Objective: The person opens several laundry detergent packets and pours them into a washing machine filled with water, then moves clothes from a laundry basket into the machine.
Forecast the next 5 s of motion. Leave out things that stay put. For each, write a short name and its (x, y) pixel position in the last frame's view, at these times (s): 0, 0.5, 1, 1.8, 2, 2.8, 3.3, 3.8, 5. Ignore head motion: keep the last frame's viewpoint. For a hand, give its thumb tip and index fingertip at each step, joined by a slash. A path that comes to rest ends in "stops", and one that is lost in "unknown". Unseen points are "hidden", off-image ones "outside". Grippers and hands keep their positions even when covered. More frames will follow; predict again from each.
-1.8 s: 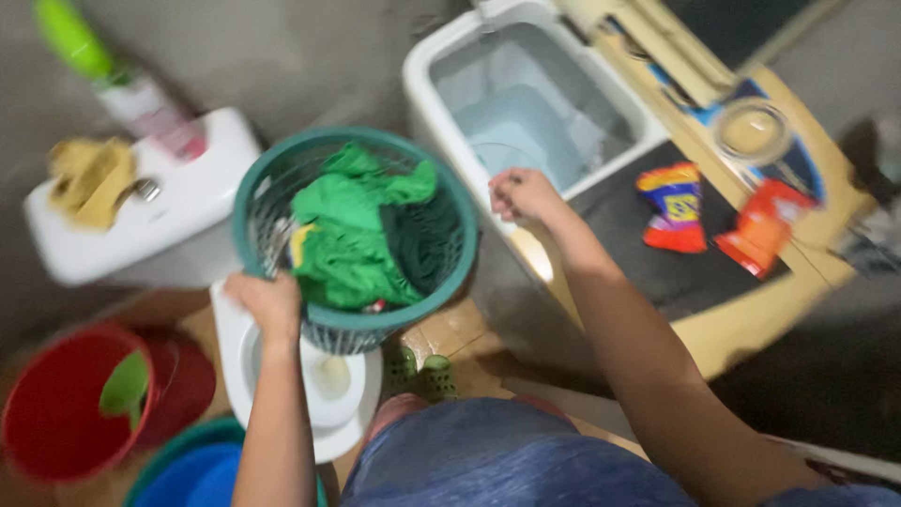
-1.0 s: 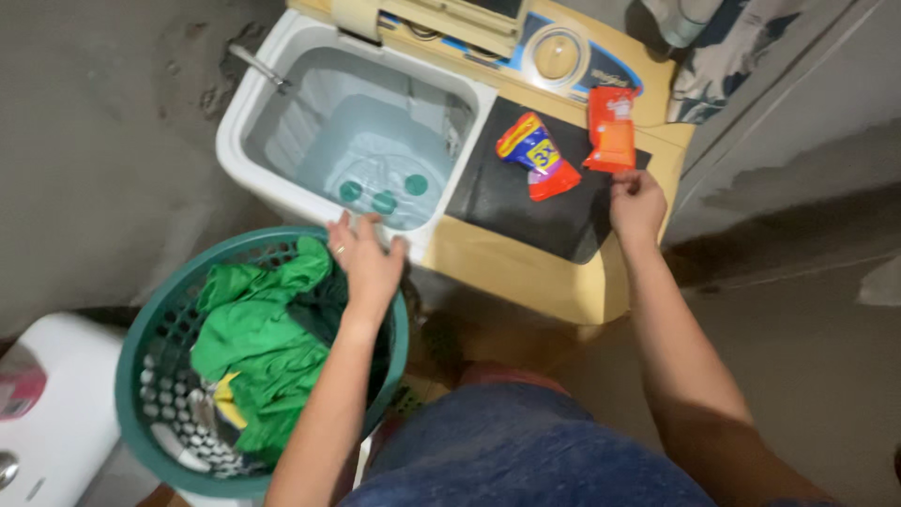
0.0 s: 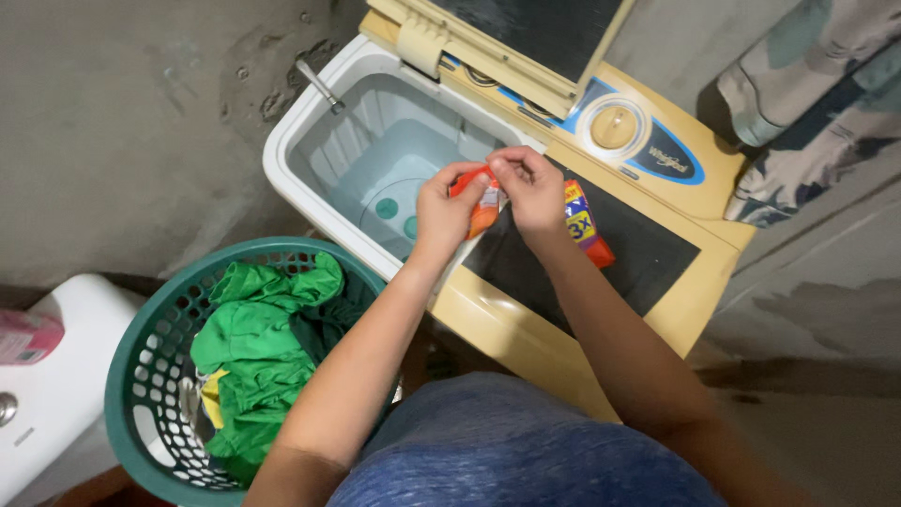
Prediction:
orange and blue detergent packet: (480, 201) (456, 215) (446, 218) (393, 207) (385, 202) (373, 195) (412, 158) (420, 149) (508, 156)
thin orange packet strip: hidden (480, 174) (604, 152) (610, 192) stops
left hand: (484, 177)/(484, 171) (450, 202)/(455, 201) (433, 205)/(436, 204) (353, 206)/(355, 197) (344, 203)/(350, 193) (337, 204)/(346, 192) (342, 195)/(360, 199) (382, 234)/(373, 227) (503, 259)/(510, 237)
right hand: (497, 166)/(493, 158) (487, 162)/(487, 163) (621, 141)/(621, 144) (471, 235)/(518, 209) (436, 205)/(465, 166) (407, 209)/(393, 157) (451, 152)/(445, 143) (459, 146)/(460, 142) (517, 154)/(534, 153)

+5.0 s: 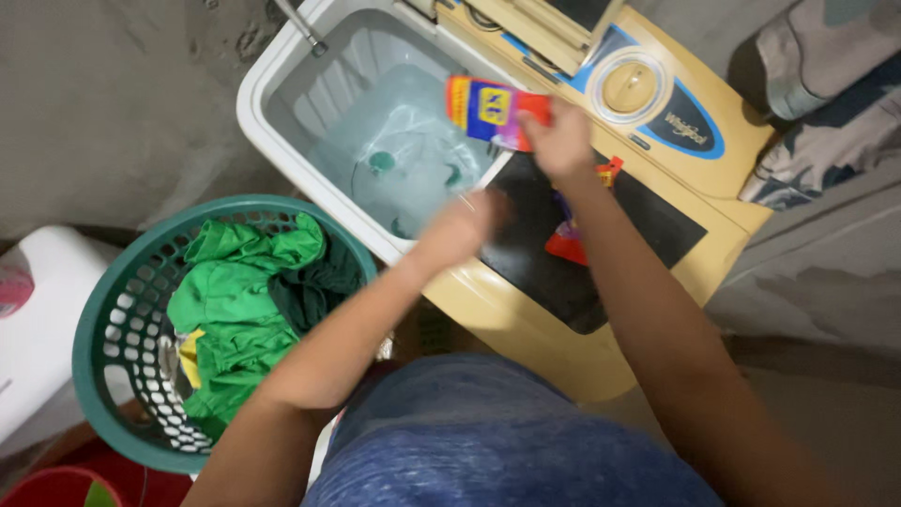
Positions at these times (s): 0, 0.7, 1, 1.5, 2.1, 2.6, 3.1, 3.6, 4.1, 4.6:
orange and blue detergent packet: (498, 114) (769, 204) (792, 201) stops
orange and blue detergent packet: (570, 230) (570, 230) (597, 202) (578, 202) (573, 217) (601, 213) (588, 214) (556, 242) (563, 192) (577, 182)
left hand: (495, 227)/(504, 205) (447, 137)/(440, 144) (444, 155)/(458, 95) (531, 154)/(556, 119) (558, 174)/(557, 179) (547, 168)/(553, 170) (560, 168)/(558, 169) (548, 161)/(555, 170) (507, 144)/(516, 152) (546, 164)/(546, 158)
right hand: (516, 112)/(535, 112) (712, 201)/(765, 192) (593, 181)/(610, 164) (574, 184)/(573, 175) (567, 189)/(574, 181) (580, 172)/(582, 166) (571, 190)/(576, 191) (569, 187)/(569, 173) (569, 190)/(566, 177) (602, 164)/(614, 130)

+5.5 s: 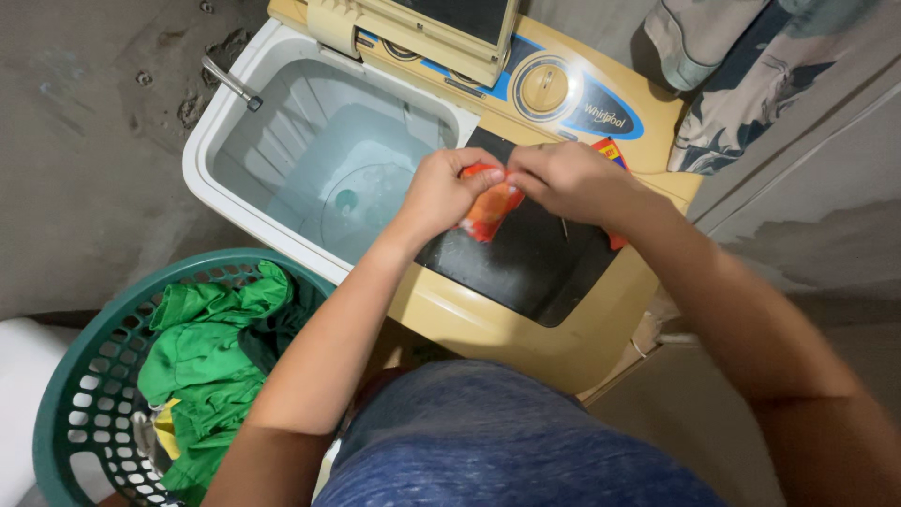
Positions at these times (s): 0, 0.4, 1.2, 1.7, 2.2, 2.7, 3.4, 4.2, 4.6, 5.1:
orange and blue detergent packet: (489, 201) (469, 224) (393, 168) (390, 172) (406, 162) (370, 158) (378, 150) (381, 151) (377, 158) (379, 158)
left hand: (499, 178)/(497, 172) (487, 157)/(493, 162) (384, 145)/(394, 143) (363, 145)/(377, 146) (405, 172)/(405, 172) (357, 160)/(362, 159) (370, 161)/(361, 141) (356, 172)/(356, 165) (358, 174)/(360, 166) (372, 182)/(364, 171)
right hand: (513, 184)/(520, 176) (491, 216)/(485, 213) (406, 142)/(412, 137) (401, 172)/(417, 149) (399, 163)/(415, 148) (376, 164)/(366, 149) (390, 141)/(390, 139) (395, 149)/(392, 135) (391, 160)/(394, 144) (390, 172)/(407, 149)

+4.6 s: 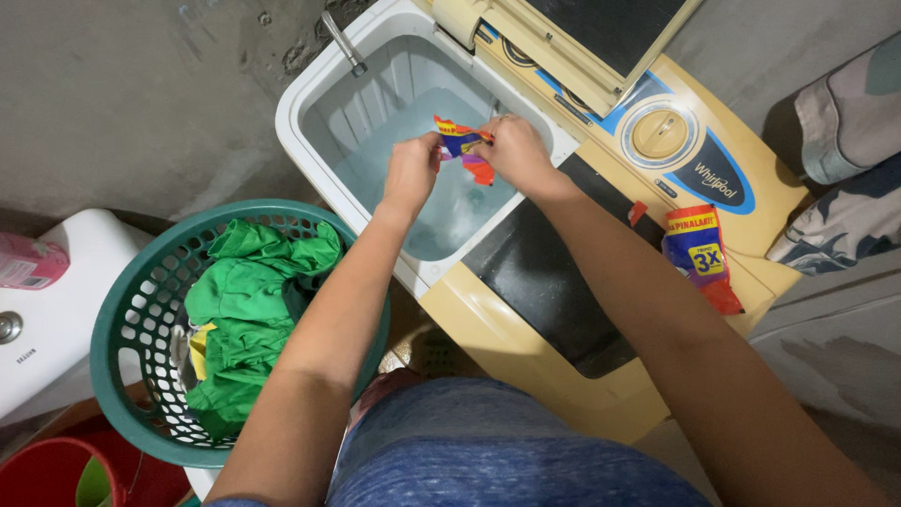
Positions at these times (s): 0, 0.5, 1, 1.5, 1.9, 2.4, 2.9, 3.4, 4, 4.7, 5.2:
orange and blue detergent packet: (463, 145) (465, 145) (464, 145) (465, 143) (462, 143) (470, 147) (477, 158) (544, 273) stops
dark green garment: (298, 296) (298, 296) (298, 296) (298, 296) (298, 296) (298, 296) (298, 296) (298, 296) (310, 330) (132, 354) (296, 149)
bright green garment: (246, 318) (246, 318) (246, 318) (246, 318) (246, 318) (246, 318) (246, 318) (246, 318) (246, 318) (246, 318) (291, 315)
left hand: (438, 155)/(443, 148) (448, 167)/(445, 154) (452, 162)/(446, 157) (449, 166)/(444, 154) (438, 160)/(445, 151) (449, 169)/(442, 145) (436, 179)/(438, 161) (475, 214)/(473, 214) (266, 367)/(236, 338) (212, 235)/(219, 229) (280, 254)/(250, 237)
right hand: (473, 150)/(481, 135) (468, 162)/(491, 143) (466, 155)/(484, 140) (465, 156)/(484, 141) (462, 158)/(479, 141) (469, 155)/(480, 143) (490, 152)/(483, 132) (526, 197)/(539, 188) (338, 324)/(335, 310) (408, 158)/(394, 124) (453, 123)/(477, 66)

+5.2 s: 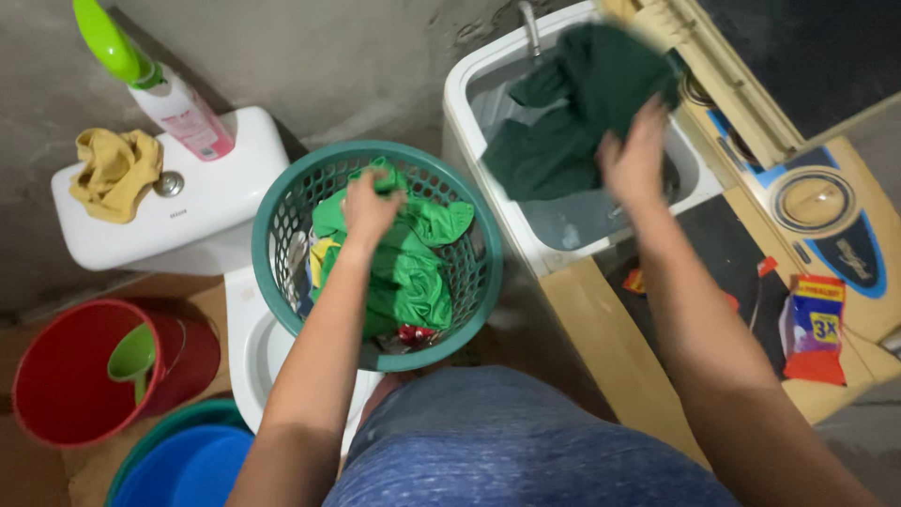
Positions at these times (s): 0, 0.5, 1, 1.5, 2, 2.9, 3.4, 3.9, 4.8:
bright green garment: (394, 251) (407, 222) (493, 210) (720, 48) (586, 179) stops
yellow garment: (322, 259) (322, 259) (322, 259) (322, 259) (384, 233) (478, 169) (559, 118) (535, 211) hidden
red garment with white pattern: (414, 335) (414, 335) (414, 335) (414, 335) (414, 335) (414, 335) (397, 273) (532, 126) (576, 150)
red garment with yellow cartoon print: hidden hidden hidden hidden hidden hidden hidden (393, 290) (465, 150)
left hand: (405, 194)/(386, 170) (413, 167)/(396, 144) (406, 169)/(428, 155) (532, 203)/(534, 179) (370, 241)/(366, 242) (456, 145)/(465, 122) (399, 244)/(385, 230) (399, 223)/(376, 206) (463, 137)/(462, 131)
right hand: (606, 137)/(657, 96) (426, 235)/(421, 205) (564, 141)/(513, 133) (657, 106)/(682, 83) (438, 234)/(430, 211) (485, 183)/(496, 123) (522, 196)/(513, 189) (581, 101)/(573, 91) (499, 165)/(506, 124)

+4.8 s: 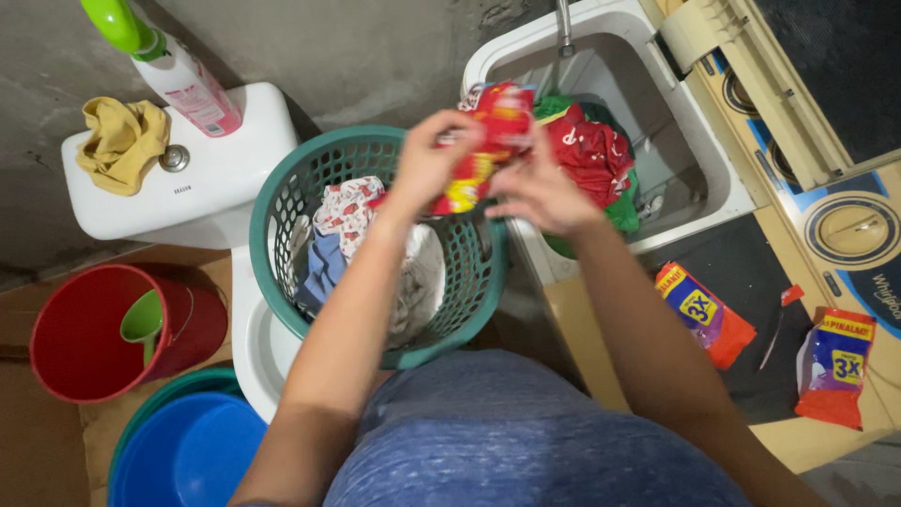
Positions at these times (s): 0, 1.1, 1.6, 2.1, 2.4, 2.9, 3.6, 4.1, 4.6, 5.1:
red garment with yellow cartoon print: (481, 148) (549, 198) (549, 198) hidden hidden hidden hidden hidden hidden hidden
white garment with red print: (348, 210) (522, 152) (565, 175) (565, 175) hidden hidden hidden hidden hidden hidden
cream garment with small pink print: hidden (372, 231) (411, 260) (610, 116) (542, 140) stops
light blue garment: (324, 266) (324, 266) (324, 266) (363, 249) (481, 214) (599, 142) (602, 150) stops
sage green garment: hidden hidden hidden hidden (328, 270) (321, 260) (468, 230) (596, 152) (641, 148) hidden
plain white garment: (421, 275) (421, 275) (421, 275) (421, 275) (421, 275) (421, 275) (421, 275) (421, 275) (462, 173) (571, 88)
left hand: (479, 134)/(479, 128) (464, 177)/(449, 147) (490, 211)/(488, 197) (374, 250)/(364, 241) (485, 215)/(487, 198) (379, 252)/(371, 246) (429, 184)/(422, 180) (444, 141)/(435, 134) (464, 186)/(481, 172) (462, 178)/(464, 175)
right hand: (516, 166)/(528, 121) (556, 131)/(557, 109) (504, 245)/(516, 192) (603, 163)/(611, 144) (500, 244)/(503, 196) (550, 201)/(549, 179) (503, 203)/(490, 182) (662, 132)/(665, 106) (478, 245)/(488, 206) (686, 86)/(667, 54)

